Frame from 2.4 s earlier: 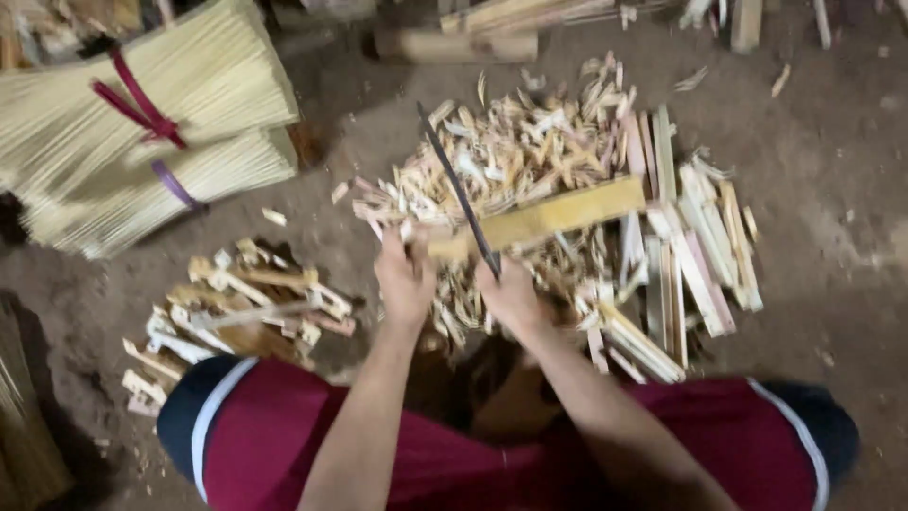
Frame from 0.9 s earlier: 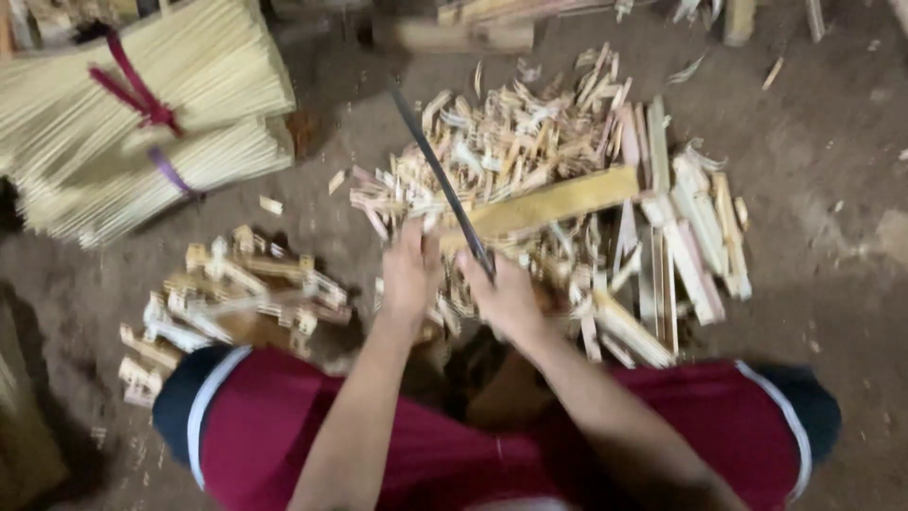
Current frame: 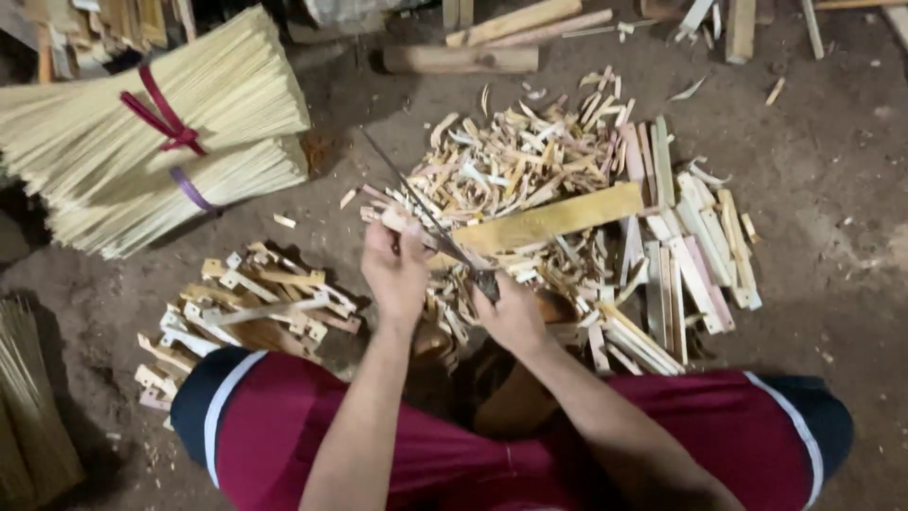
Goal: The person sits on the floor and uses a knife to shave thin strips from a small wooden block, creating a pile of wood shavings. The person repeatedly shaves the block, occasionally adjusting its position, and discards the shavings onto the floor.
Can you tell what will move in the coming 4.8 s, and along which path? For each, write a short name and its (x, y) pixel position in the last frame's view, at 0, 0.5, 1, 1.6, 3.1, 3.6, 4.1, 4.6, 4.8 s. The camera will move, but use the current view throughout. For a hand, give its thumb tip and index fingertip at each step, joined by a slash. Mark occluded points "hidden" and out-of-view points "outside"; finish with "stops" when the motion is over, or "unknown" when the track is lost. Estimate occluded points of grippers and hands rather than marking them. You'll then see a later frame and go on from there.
long dark knife: (426, 213) (445, 218) (444, 208) (452, 219) (456, 217) (483, 185) (490, 152) (465, 199) (468, 237)
small pale wooden slat: (414, 230) (428, 236) (419, 231) (420, 232) (428, 240) (494, 301) (440, 230) (450, 237) (457, 235)
left hand: (408, 230)/(401, 223) (431, 237)/(427, 239) (419, 233)/(417, 233) (420, 235)/(412, 239) (420, 252)/(414, 250) (476, 310)/(493, 301) (441, 236)/(439, 225) (450, 244)/(446, 235) (450, 244)/(449, 238)
right hand: (469, 289)/(486, 296) (462, 281)/(475, 302) (460, 274)/(469, 293) (460, 261)/(471, 279) (460, 263)/(473, 278) (466, 256)/(468, 262) (484, 249)/(505, 272) (466, 274)/(484, 296) (469, 286)/(483, 297)

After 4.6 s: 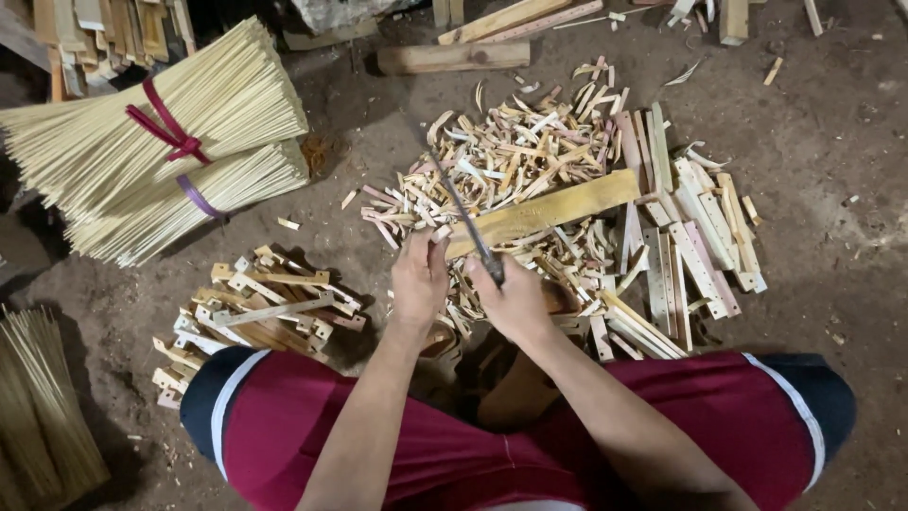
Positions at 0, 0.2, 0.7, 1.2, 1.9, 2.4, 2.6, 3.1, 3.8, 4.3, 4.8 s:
long dark knife: (454, 196) (460, 234) (474, 229) (456, 202) (467, 233) (455, 232) (443, 198) (442, 200) (464, 157) (431, 201) (439, 190)
small pale wooden slat: (443, 234) (449, 232) (449, 232) (441, 230) (442, 232) (439, 233) (441, 231) (437, 229) (439, 223) (428, 224) (428, 221)
right hand: (458, 269)/(477, 290) (463, 281)/(478, 291) (464, 262)/(482, 287) (457, 265)/(479, 291) (471, 252)/(486, 272) (463, 269)/(482, 282) (471, 265)/(475, 286) (462, 279)/(471, 292) (471, 248)/(485, 270) (447, 269)/(462, 283) (455, 255)/(474, 274)

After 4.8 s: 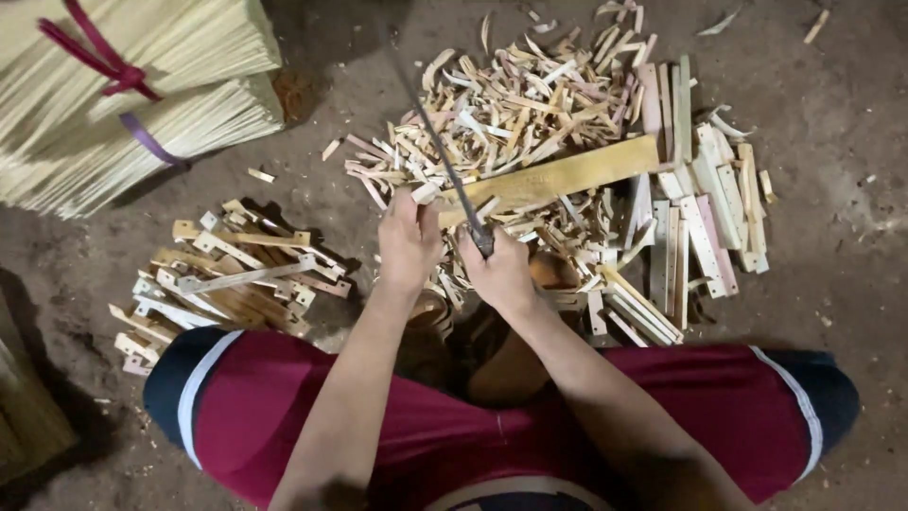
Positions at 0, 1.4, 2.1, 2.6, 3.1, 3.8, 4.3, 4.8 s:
long dark knife: (444, 159) (395, 178) (334, 189) (771, 180) (766, 175) (672, 122) (474, 150) (418, 165)
small pale wooden slat: (430, 194) (335, 239) hidden hidden hidden hidden hidden hidden
small greenish wooden slat: hidden hidden hidden hidden hidden (612, 154) (423, 182) (406, 197)
left hand: (437, 204)/(425, 207) (356, 240)/(349, 232) (343, 245)/(320, 218) (617, 395)/(595, 391) (677, 290)/(653, 294) (625, 172)/(600, 160) (426, 196)/(419, 191) (408, 205)/(403, 190)
right hand: (459, 236)/(478, 256) (404, 256)/(415, 270) (372, 271)/(386, 272) (721, 235)/(723, 234) (733, 242)/(731, 243) (647, 221)/(649, 222) (486, 228)/(498, 254) (438, 242)/(459, 266)

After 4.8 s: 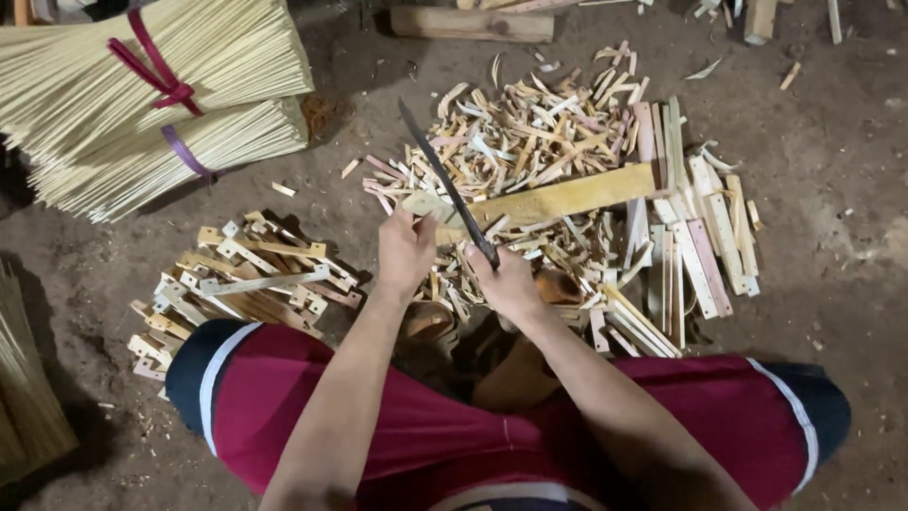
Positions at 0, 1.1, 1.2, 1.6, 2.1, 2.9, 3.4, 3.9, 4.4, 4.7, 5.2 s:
long dark knife: (448, 185) (453, 196) (462, 186) (436, 196) (446, 200) (452, 208) (457, 205) (455, 161) (474, 228) (458, 177) (501, 149)
small greenish wooden slat: (437, 213) (442, 222) (440, 217) (450, 229) (456, 225) (452, 224) (454, 225) (451, 223) (455, 217) (455, 221) (487, 281)
left hand: (439, 220)/(435, 206) (443, 226)/(430, 228) (443, 226)/(434, 221) (458, 244)/(439, 222) (455, 243)/(437, 221) (448, 242)/(428, 212) (454, 245)/(431, 217) (447, 238)/(434, 207) (450, 232)/(428, 207) (450, 258)/(431, 231) (463, 269)/(468, 250)
right hand: (463, 255)/(481, 280) (471, 262)/(486, 285) (469, 256)/(492, 281) (461, 271)/(479, 285) (464, 271)/(479, 286) (476, 271)/(490, 279) (472, 271)/(487, 287) (474, 253)/(485, 271) (473, 256)/(485, 264) (480, 258)/(491, 265) (491, 239)/(495, 247)

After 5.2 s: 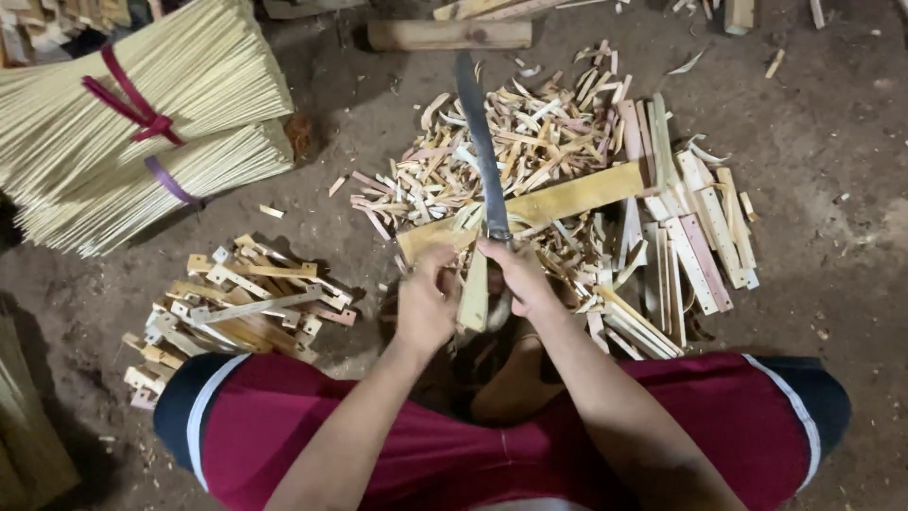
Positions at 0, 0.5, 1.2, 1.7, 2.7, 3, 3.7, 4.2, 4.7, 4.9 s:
long dark knife: (482, 149) (457, 158) (442, 199) (443, 191) (461, 232) (428, 162) (447, 185) (440, 219) (435, 206) (413, 200)
small greenish wooden slat: (475, 284) (431, 218) (433, 224) (433, 223) (443, 223) (442, 216) (442, 226) (441, 231) (430, 231) (424, 231)
left hand: (450, 274)/(454, 254) (417, 223)/(413, 214) (423, 239)/(418, 224) (426, 232)/(421, 218) (432, 234)/(425, 228) (431, 233)/(426, 221) (431, 240)/(425, 227) (428, 253)/(418, 239) (413, 249)/(405, 239) (412, 247)/(398, 233)
right hand: (477, 241)/(483, 249) (472, 255)/(478, 247) (453, 264)/(470, 286) (454, 263)/(471, 284) (464, 258)/(480, 272) (463, 253)/(480, 271) (468, 263)/(478, 279) (458, 270)/(475, 282) (453, 278)/(463, 289) (443, 269)/(460, 272)

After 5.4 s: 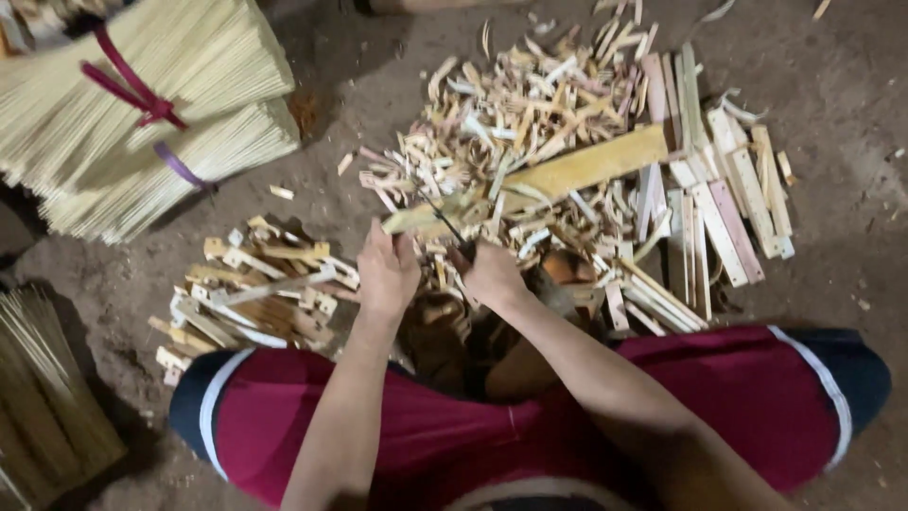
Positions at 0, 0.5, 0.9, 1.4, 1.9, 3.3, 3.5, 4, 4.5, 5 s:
long dark knife: (433, 209) (454, 165) (340, 205) (353, 205) (727, 167) (483, 155) (444, 201) (498, 120) (562, 93) (499, 95)
small greenish wooden slat: (421, 217) (382, 221) (303, 258) (217, 316) stops
small tan wooden slat: hidden hidden hidden hidden hidden (441, 208) (388, 213) (447, 190) (448, 195) (452, 202)
left hand: (404, 240)/(378, 221) (372, 226)/(355, 201) (335, 278)/(328, 271) (341, 245)/(331, 229) (641, 225)/(641, 185) (454, 215)/(441, 211) (382, 212)/(367, 216) (442, 200)/(436, 191) (443, 223)/(439, 224) (444, 222)/(439, 207)
right hand: (448, 257)/(472, 265) (449, 241)/(474, 249) (384, 274)/(394, 286) (395, 277)/(406, 276) (679, 230)/(686, 233) (491, 224)/(495, 237) (474, 259)/(489, 270) (499, 205)/(509, 220) (522, 218)/(511, 219) (492, 210)/(503, 238)

